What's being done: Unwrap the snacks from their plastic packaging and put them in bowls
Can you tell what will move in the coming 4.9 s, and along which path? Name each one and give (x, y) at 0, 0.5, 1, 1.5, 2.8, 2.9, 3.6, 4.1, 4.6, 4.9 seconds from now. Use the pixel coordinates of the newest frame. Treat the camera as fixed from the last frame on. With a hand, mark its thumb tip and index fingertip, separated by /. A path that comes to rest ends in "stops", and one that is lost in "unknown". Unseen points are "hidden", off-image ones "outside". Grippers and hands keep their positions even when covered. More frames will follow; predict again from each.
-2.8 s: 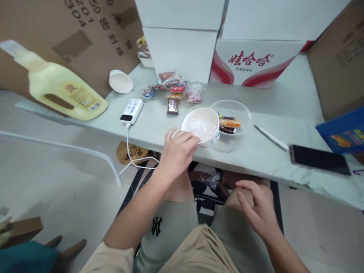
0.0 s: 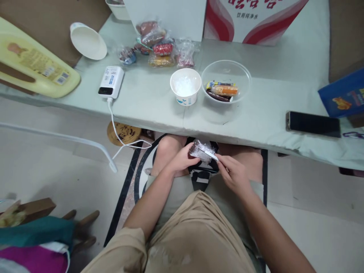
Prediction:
dark brown snack packet: (201, 151) (200, 156) (203, 151) (204, 152) (197, 156) (197, 157) (200, 160) (205, 162) (210, 171) (220, 176)
clear plastic wrap: (202, 150) (202, 156) (204, 152) (206, 151) (194, 150) (193, 150) (198, 154) (196, 159) (210, 164) (213, 181)
white utility knife: (210, 155) (221, 164) (261, 149) (260, 121) stops
left hand: (203, 161)/(201, 147) (201, 161)/(197, 145) (203, 159)/(194, 137) unknown
right hand: (218, 162)/(211, 156) (230, 173)/(223, 165) (263, 160)/(259, 149) (215, 158)/(216, 150) (206, 171)/(203, 172) (207, 173)/(202, 172) (210, 173)/(204, 172) (202, 176)/(209, 154) (208, 170)/(211, 158) (224, 172)/(207, 165)

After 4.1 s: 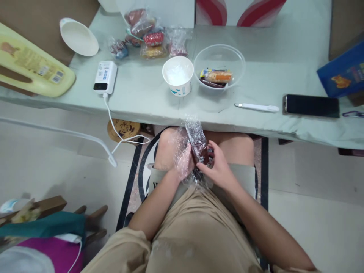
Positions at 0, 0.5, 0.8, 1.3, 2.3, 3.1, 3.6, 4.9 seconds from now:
dark brown snack packet: (200, 149) (205, 158) (215, 161) (221, 161) (215, 59) (225, 60) stops
clear plastic wrap: (191, 146) (204, 150) (200, 161) (169, 180) (190, 149) (202, 156) (203, 157) (205, 148)
left hand: (192, 142)/(206, 146) (201, 155)/(199, 155) (194, 154)/(193, 160) (150, 157)/(149, 165) (175, 139)/(173, 143) (182, 150)/(183, 141) (179, 137)/(184, 153) (175, 128)/(172, 130)
right hand: (199, 163)/(205, 143) (204, 158)/(208, 147) (220, 158)/(203, 153) (222, 161)/(212, 150) (225, 68)/(219, 60) (229, 153)/(237, 156) (237, 148)/(233, 151) (230, 146)/(228, 152)

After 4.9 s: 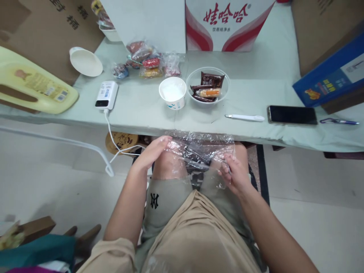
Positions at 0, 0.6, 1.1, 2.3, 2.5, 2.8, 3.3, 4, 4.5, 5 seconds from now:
clear plastic wrap: (200, 157) (204, 159) (205, 164) (206, 153) (204, 157) (202, 159) (195, 164) (195, 153) (200, 157) (207, 206)
left hand: (171, 140)/(169, 141) (176, 155)/(171, 141) (176, 161)/(176, 143) (177, 158)/(177, 155) (171, 163)/(171, 154) (162, 164)/(163, 165) (170, 134)/(171, 138) (181, 143)/(193, 148) (194, 157)/(195, 153) (188, 179)/(189, 175)
right hand: (223, 155)/(222, 160) (229, 152)/(234, 154) (237, 151)/(244, 152) (247, 162)/(255, 150) (236, 167)/(239, 157) (235, 168)/(233, 168) (229, 166)/(232, 157) (195, 153)/(200, 155) (212, 159)/(207, 154) (233, 189)/(222, 190)

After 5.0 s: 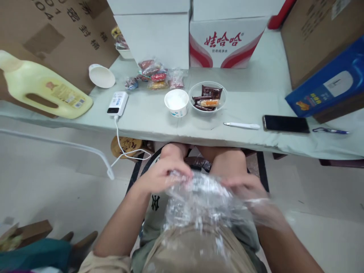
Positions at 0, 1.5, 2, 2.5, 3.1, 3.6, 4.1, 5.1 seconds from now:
clear plastic wrap: (205, 201) (203, 164) (201, 170) (203, 162) (200, 163) (190, 154) (181, 98) hidden
left hand: (188, 177)/(189, 175) (194, 161)/(192, 161) (187, 161)/(188, 159) (189, 164)/(183, 153) (196, 164)/(196, 161) (186, 154)/(182, 154) (183, 105)/(180, 97) (183, 110)/(181, 106)
right hand: (228, 185)/(218, 187) (211, 161)/(207, 161) (218, 169)/(211, 167) (211, 166)/(214, 166) (207, 174)/(208, 160) (213, 172)/(212, 166) (220, 175)/(217, 178) (219, 175)/(217, 177)

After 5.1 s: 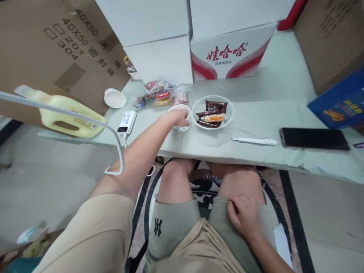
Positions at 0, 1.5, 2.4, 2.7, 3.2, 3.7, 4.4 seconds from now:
white utility knife: (255, 141) (255, 141) (255, 141) (246, 140) (209, 178) (251, 161) (259, 139)
red and pink snack packet: (181, 96) (194, 68) (198, 176) (199, 176) (201, 173) (195, 170) (205, 183)
clear plastic wrap: (181, 93) (194, 66) (200, 176) (201, 175) (202, 171) (196, 169) (206, 183)
left hand: (189, 126)/(187, 121) (186, 87)/(191, 69) (199, 180)/(190, 165) (196, 182)/(192, 165) (205, 181)/(194, 163) (193, 176)/(188, 162) (202, 187)/(194, 170)
right hand: (230, 201)/(228, 203) (227, 200)/(225, 204) (224, 175)/(224, 171) (255, 146)/(250, 139) (214, 186)/(208, 178) (253, 170)/(247, 160) (210, 186)/(213, 180)

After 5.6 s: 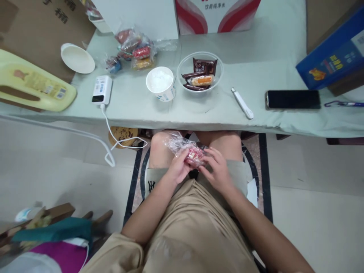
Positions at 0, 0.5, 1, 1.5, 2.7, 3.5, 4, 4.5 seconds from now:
red and pink snack packet: (193, 156) (183, 155) (201, 158) (202, 161) (205, 172) (208, 74) (196, 81) (199, 76)
clear plastic wrap: (185, 148) (180, 154) (204, 145) (202, 148) (167, 178) (184, 156) (179, 155) (180, 158)
left hand: (191, 147)/(195, 148) (178, 142)/(184, 143) (197, 158)/(186, 149) (196, 159)/(194, 158) (128, 192)/(125, 202) (172, 150)/(168, 155) stops
right hand: (201, 166)/(199, 162) (218, 171)/(219, 173) (191, 166)/(195, 155) (195, 166)/(202, 158) (208, 164)/(196, 159) (210, 86)/(206, 67) (200, 86)/(195, 75) (204, 67)/(205, 72)

